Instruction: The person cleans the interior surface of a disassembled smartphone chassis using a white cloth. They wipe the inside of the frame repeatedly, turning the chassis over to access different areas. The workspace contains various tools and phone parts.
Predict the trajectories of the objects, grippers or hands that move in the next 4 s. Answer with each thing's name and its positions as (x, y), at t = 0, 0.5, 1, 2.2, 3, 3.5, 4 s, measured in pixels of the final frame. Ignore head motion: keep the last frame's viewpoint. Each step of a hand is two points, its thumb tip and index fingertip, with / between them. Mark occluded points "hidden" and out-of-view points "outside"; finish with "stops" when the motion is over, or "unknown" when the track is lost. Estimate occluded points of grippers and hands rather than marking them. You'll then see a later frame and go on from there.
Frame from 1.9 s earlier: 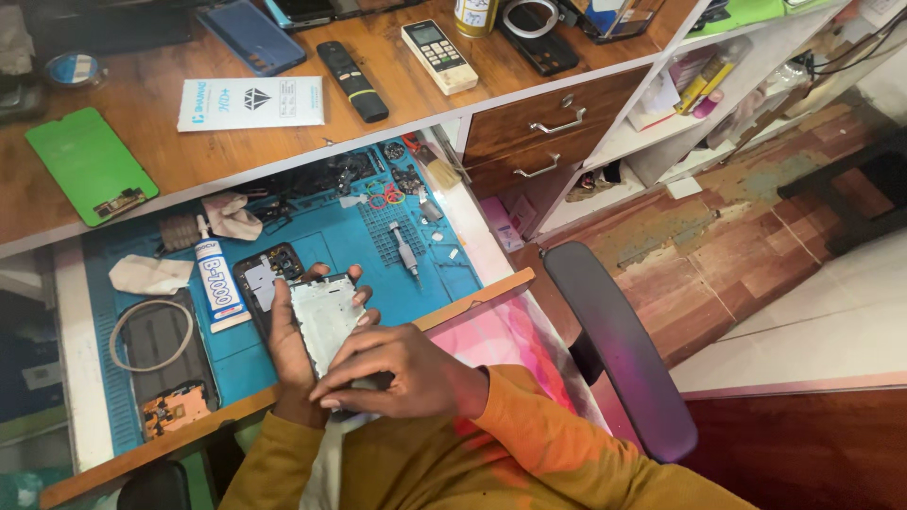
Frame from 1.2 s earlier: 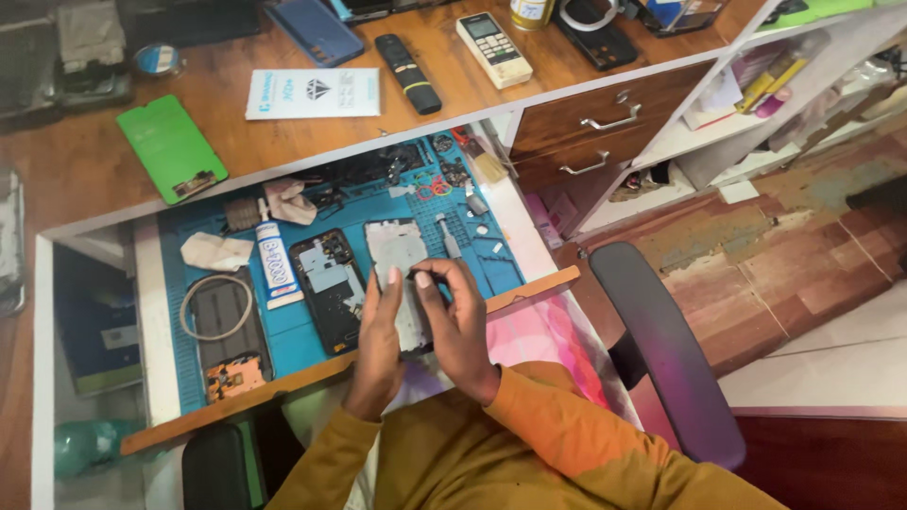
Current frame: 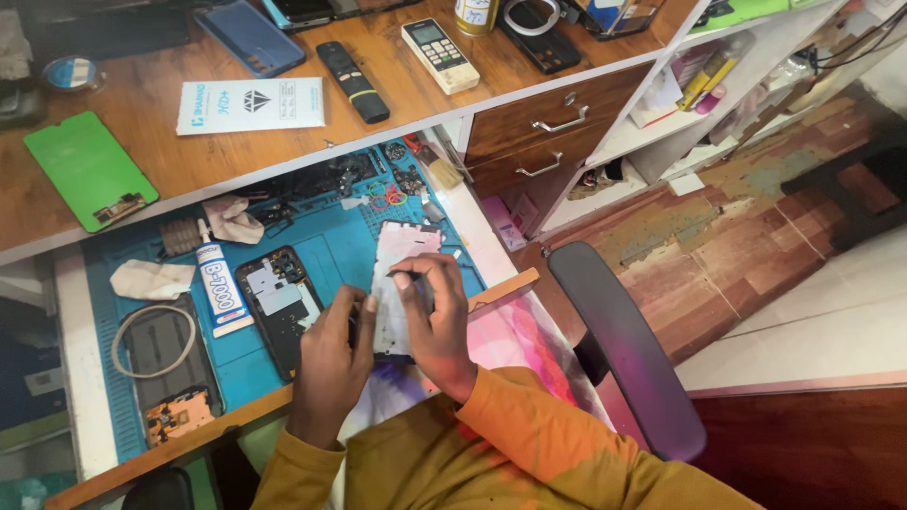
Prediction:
silver phone chassis with black rim: (402, 288) (400, 292) (422, 275) (376, 297) (421, 266) (406, 293) (380, 279)
small thin scraper blade: (393, 273) (387, 277) (414, 252) (397, 270) (411, 274) (407, 301) (412, 315)
left hand: (376, 302)/(365, 304) (367, 309)/(359, 316) (353, 301)/(351, 295) (367, 321)/(383, 291) (443, 353)/(429, 264) (428, 427)/(380, 257) (394, 381)/(366, 261)
right hand: (400, 278)/(399, 271) (395, 281)/(395, 274) (423, 256)/(423, 247) (409, 276)/(401, 271) (422, 293)/(427, 262) (423, 312)/(429, 283) (437, 315)/(437, 287)

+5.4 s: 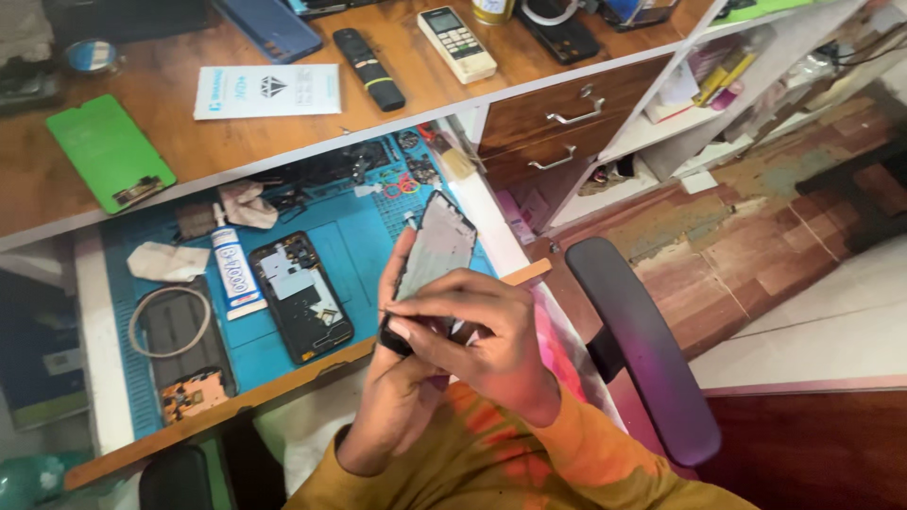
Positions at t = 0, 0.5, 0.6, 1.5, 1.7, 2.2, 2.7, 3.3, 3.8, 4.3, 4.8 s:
silver phone chassis with black rim: (428, 273) (431, 286) (437, 282) (444, 294) (425, 316) (432, 306) (423, 292) (424, 294) (419, 301) (410, 295) (398, 295)
small thin scraper blade: hidden hidden hidden hidden hidden (556, 200) (394, 306) (383, 312) (377, 324) (371, 337) (377, 330)
left hand: (444, 358)/(403, 240) (435, 376)/(412, 254) (436, 373)/(417, 269) (426, 369)/(424, 308) (419, 375)/(417, 281) (430, 370)/(419, 251) (422, 376)/(399, 252) (418, 379)/(406, 256) (415, 387)/(398, 261) (422, 375)/(392, 261) (417, 368)/(382, 260)
right hand: (406, 327)/(396, 301) (405, 323)/(400, 307) (408, 321)/(407, 304) (394, 315)/(395, 307) (433, 292)/(437, 290) (560, 208)/(570, 205) (410, 318)/(402, 288) (391, 324)/(391, 299) (384, 348)/(371, 331) (389, 348)/(374, 327) (389, 340)/(379, 315)

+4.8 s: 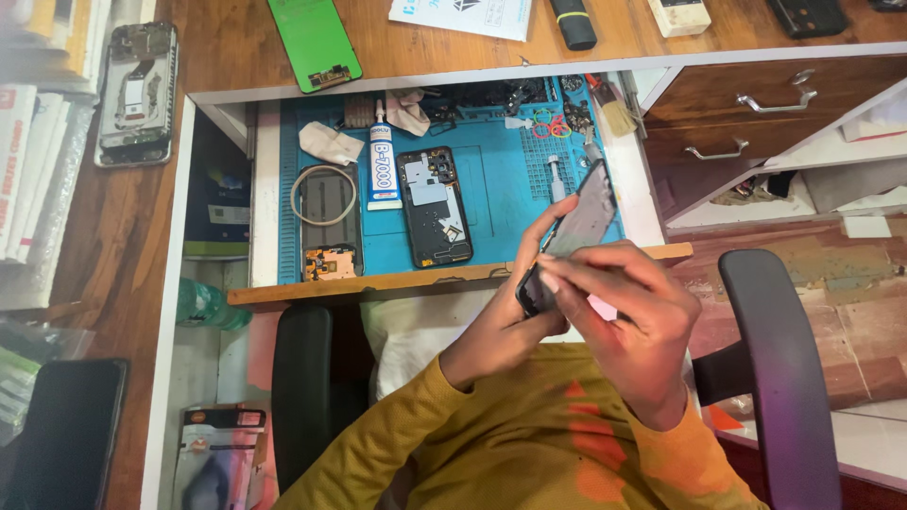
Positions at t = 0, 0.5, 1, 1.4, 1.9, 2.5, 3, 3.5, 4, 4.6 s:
silver phone chassis with black rim: (570, 239) (582, 240) (570, 254) (542, 259) (578, 253) (554, 262) (536, 256) (585, 267) stops
left hand: (566, 317)/(565, 200) (579, 305)/(569, 200) (573, 319)/(557, 214) (540, 231)/(541, 209) (573, 316)/(557, 222) (505, 239)/(537, 222) (473, 239)/(505, 228) (523, 250)/(518, 237) (501, 254)/(506, 251) (488, 268)/(506, 254)
right hand: (555, 280)/(559, 251) (556, 285)/(566, 259) (557, 280)/(563, 256) (541, 308)/(537, 285) (552, 292)/(552, 270) (708, 247)/(689, 258) (570, 283)/(560, 283) (571, 285)/(583, 250) (561, 292)/(563, 283) (565, 291)/(570, 294)

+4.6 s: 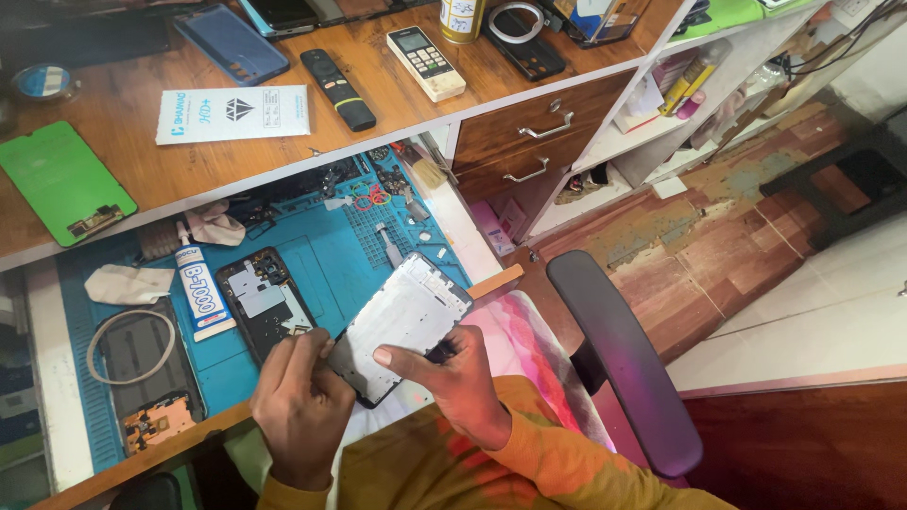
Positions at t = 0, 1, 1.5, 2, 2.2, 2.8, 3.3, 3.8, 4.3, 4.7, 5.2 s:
silver phone chassis with black rim: (397, 329) (411, 321) (443, 295) (410, 301) (323, 294) (307, 289) (301, 289) (292, 294) (319, 299) (322, 301) (341, 303)
left hand: (311, 359)/(324, 339) (325, 340)/(323, 331) (336, 350)/(329, 319) (343, 347)/(348, 318) (287, 336)/(278, 303) (290, 346)/(267, 315) (288, 355)/(268, 324) (283, 358)/(256, 328) (299, 351)/(271, 317) (300, 356)/(281, 316) (321, 356)/(301, 313)
right hand: (382, 356)/(390, 355) (391, 345)/(391, 324) (432, 317)/(446, 284) (404, 332)/(408, 311) (405, 304)/(388, 310) (287, 324)/(277, 299) (296, 347)/(289, 324) (290, 362)/(282, 342) (291, 350)/(289, 323) (284, 369)/(272, 349) (300, 337)/(298, 317)

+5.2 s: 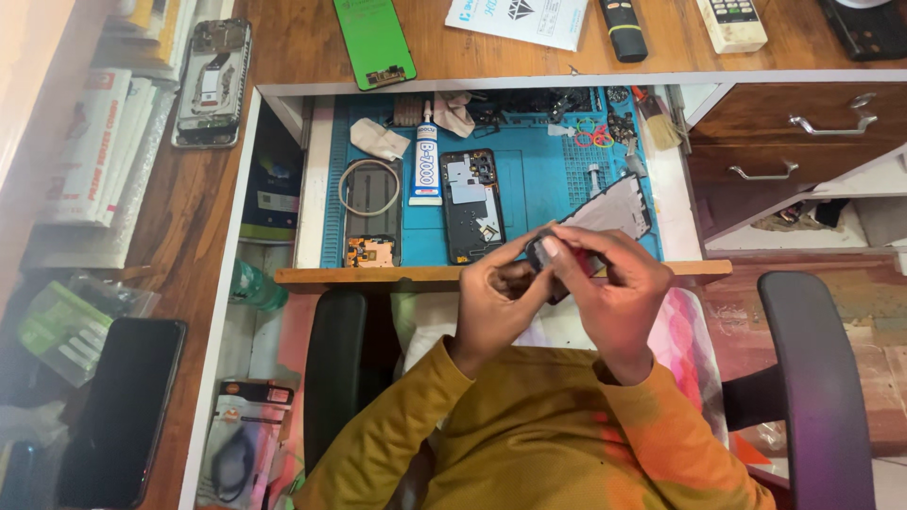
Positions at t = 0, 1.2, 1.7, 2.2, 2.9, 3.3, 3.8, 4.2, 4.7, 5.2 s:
left hand: (552, 269)/(549, 224) (553, 292)/(552, 226) (559, 291)/(557, 229) (558, 290)/(556, 227) (556, 290)/(556, 224) (558, 292)/(553, 224) (560, 294)/(558, 226) (553, 293)/(551, 224) stops
right hand: (555, 244)/(562, 225) (542, 255)/(548, 236) (554, 249)/(560, 231) (552, 251)/(557, 235) (542, 265)/(548, 248) (550, 258)/(558, 242) (556, 258)/(565, 240) (543, 270)/(543, 255) (547, 267)/(549, 249) (540, 267)/(542, 247)

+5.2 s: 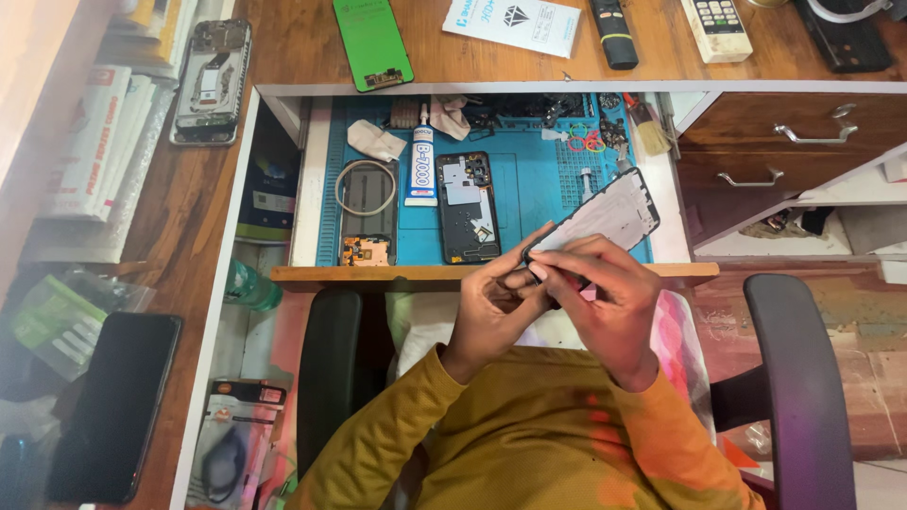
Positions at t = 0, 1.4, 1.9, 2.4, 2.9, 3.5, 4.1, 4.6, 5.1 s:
silver phone chassis with black rim: (594, 229) (609, 274) (631, 279) (643, 278) (556, 250) (558, 279) (568, 266) stops
left hand: (551, 292)/(545, 224) (516, 265)/(531, 232) (473, 240)/(499, 239) (507, 264)/(513, 250) (503, 272)/(518, 261) (519, 280)/(539, 276) (537, 300)/(541, 274) (538, 299)/(543, 284) (540, 302)/(545, 284)
right hand: (540, 268)/(542, 248) (576, 294)/(587, 263) (599, 294)/(605, 279) (609, 290)/(616, 274) (560, 305)/(568, 313) (572, 270)/(560, 255) (521, 276)/(522, 255) (521, 266)/(529, 248) (523, 277)/(530, 261)

